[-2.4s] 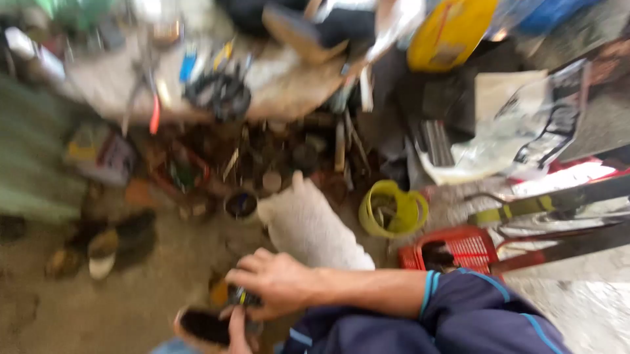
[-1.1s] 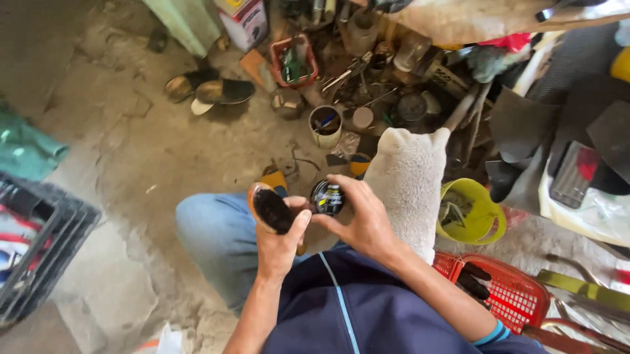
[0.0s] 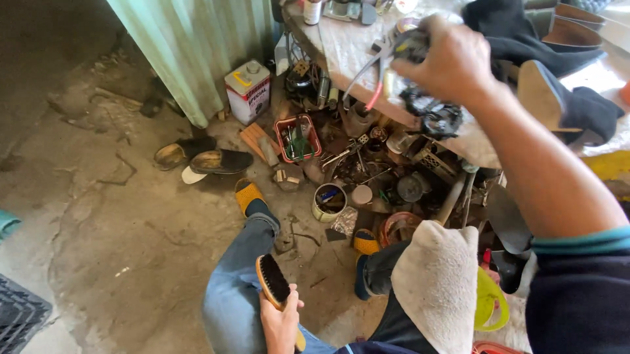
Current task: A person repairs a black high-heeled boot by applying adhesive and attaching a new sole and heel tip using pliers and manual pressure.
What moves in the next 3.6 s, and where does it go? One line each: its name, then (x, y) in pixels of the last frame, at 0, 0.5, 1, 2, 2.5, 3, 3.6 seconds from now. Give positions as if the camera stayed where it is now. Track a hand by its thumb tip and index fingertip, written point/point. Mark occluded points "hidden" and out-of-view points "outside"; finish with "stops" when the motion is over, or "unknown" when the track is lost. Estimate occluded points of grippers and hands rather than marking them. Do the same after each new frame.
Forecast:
wooden shoe brush: (278, 293) (291, 283) (292, 264) (342, 65) (342, 65) hidden hidden
round black shoe polish tin: (413, 46) (412, 25) (419, 27) (419, 27) hidden hidden hidden
orange mug: hidden hidden hidden outside hidden hidden (406, 336)
left hand: (293, 292)/(285, 288) (308, 289)/(296, 292) (308, 270)/(299, 267) (305, 132)/(290, 102) (262, 307)/(218, 307) (318, 283)/(310, 262) (388, 343)/(390, 342)
right hand: (393, 66)/(421, 35) (390, 34)/(421, 14) unknown

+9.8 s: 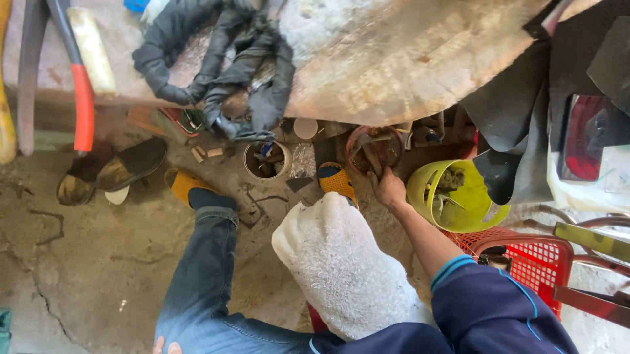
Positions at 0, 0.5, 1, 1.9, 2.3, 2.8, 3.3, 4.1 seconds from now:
rusty red tin lid: (375, 149) (375, 149) (372, 149) (369, 150) (369, 150) (354, 122) stops
round red tin with gold interior: (375, 153) (375, 153) (375, 153) (375, 153) (375, 153) (375, 153) (375, 153) (374, 197)
plastic bag of tan heel tips: hidden hidden hidden hidden hidden (363, 154) (363, 154) (369, 209)
right hand: (370, 176)/(384, 176) (318, 148)/(330, 138) (375, 160)/(385, 160) (377, 172)/(380, 173) (379, 173)/(383, 173) (364, 135)/(365, 130) (385, 169)/(392, 177) (402, 207)/(400, 222)

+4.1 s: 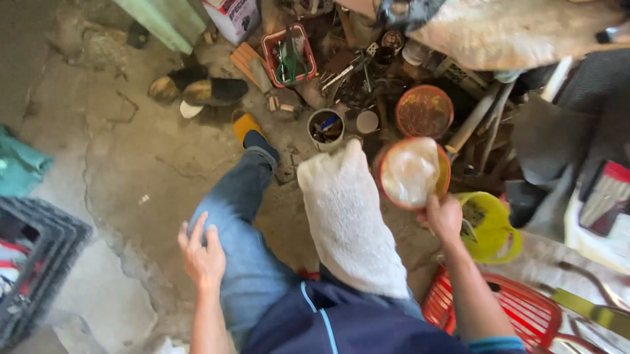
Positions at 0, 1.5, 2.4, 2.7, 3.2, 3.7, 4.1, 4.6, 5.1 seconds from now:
round red tin with gold interior: (414, 173) (262, 246) (271, 238) stops
plastic bag of tan heel tips: (411, 173) (237, 258) (173, 273) (167, 291) (170, 295) (181, 291) (214, 267) (266, 269) (282, 255)
crumpled clear plastic bag: hidden hidden (252, 241) (260, 253) (295, 270) (290, 271) (251, 297) hidden hidden
left hand: (211, 230)/(203, 216) (239, 267)/(242, 268) (172, 281)/(166, 268) (157, 290)/(157, 282) (163, 293)/(162, 285) (172, 292)/(172, 282) (205, 268)/(213, 256) (255, 258)/(263, 242) (266, 260)/(269, 238)
right hand: (431, 196)/(423, 210) (297, 268)/(279, 239) (273, 231)/(263, 216) (276, 253)/(272, 248) (317, 270)/(307, 266) (312, 275)/(303, 270) (265, 300)/(252, 286) (287, 276)/(283, 269) (295, 254)/(300, 258)

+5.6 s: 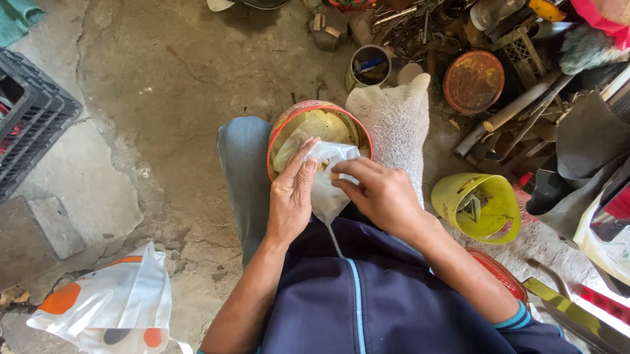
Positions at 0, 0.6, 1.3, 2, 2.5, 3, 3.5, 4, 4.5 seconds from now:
round red tin with gold interior: (319, 148) (319, 148) (319, 148) (450, 101) (436, 148) (448, 140) (459, 152) stops
plastic bag of tan heel tips: (330, 172) (328, 171) (317, 164) (448, 105) (439, 145) (452, 139) (462, 150) stops
left hand: (312, 162)/(317, 140) (313, 175)/(305, 146) (279, 167)/(253, 144) (248, 121)/(230, 82) (258, 144)/(234, 125) (262, 138)/(244, 112) (256, 138)/(264, 120) (243, 142)/(255, 128) (265, 134)/(258, 105)
right hand: (337, 182)/(334, 173) (329, 175)/(328, 175) (398, 160)/(398, 161) (492, 146)/(491, 121) (434, 167)/(422, 173) (445, 159)/(445, 163) outside outside outside

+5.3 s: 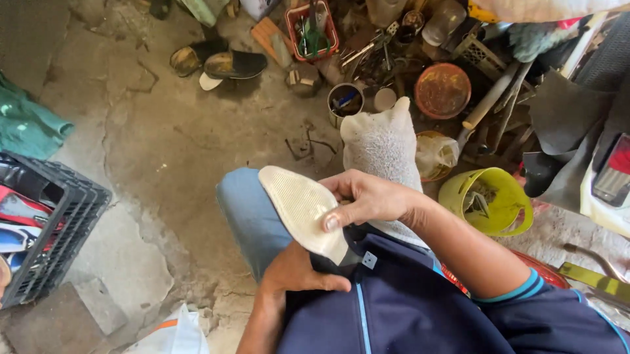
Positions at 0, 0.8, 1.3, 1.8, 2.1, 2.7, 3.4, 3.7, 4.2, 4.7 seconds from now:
black high-heeled boot with beige sole: (310, 221) (266, 216) (259, 226) (269, 263) (260, 267) (258, 259) (256, 253) (257, 240) (254, 235) (254, 265)
small tan heel tip: hidden (371, 192) (366, 202) (367, 226) (366, 236) (362, 223) (349, 225) (347, 222) (349, 222) (362, 238)
left hand: (347, 284)/(338, 212) (323, 253)/(297, 204) (328, 248)/(296, 212) (331, 234)/(297, 207) (333, 233)/(290, 203) (333, 234)/(291, 199) (334, 231)/(290, 194) (333, 235)/(292, 195) (334, 234)/(296, 193) (331, 231)/(287, 195)
right hand: (325, 225)/(310, 213) (373, 185)/(360, 169) (376, 202)/(361, 196) (373, 223)/(360, 219) (373, 230)/(360, 225) (372, 232)/(369, 227) (353, 236)/(363, 197) (348, 235)/(359, 196) (353, 227)/(350, 217) (366, 232)/(357, 234)

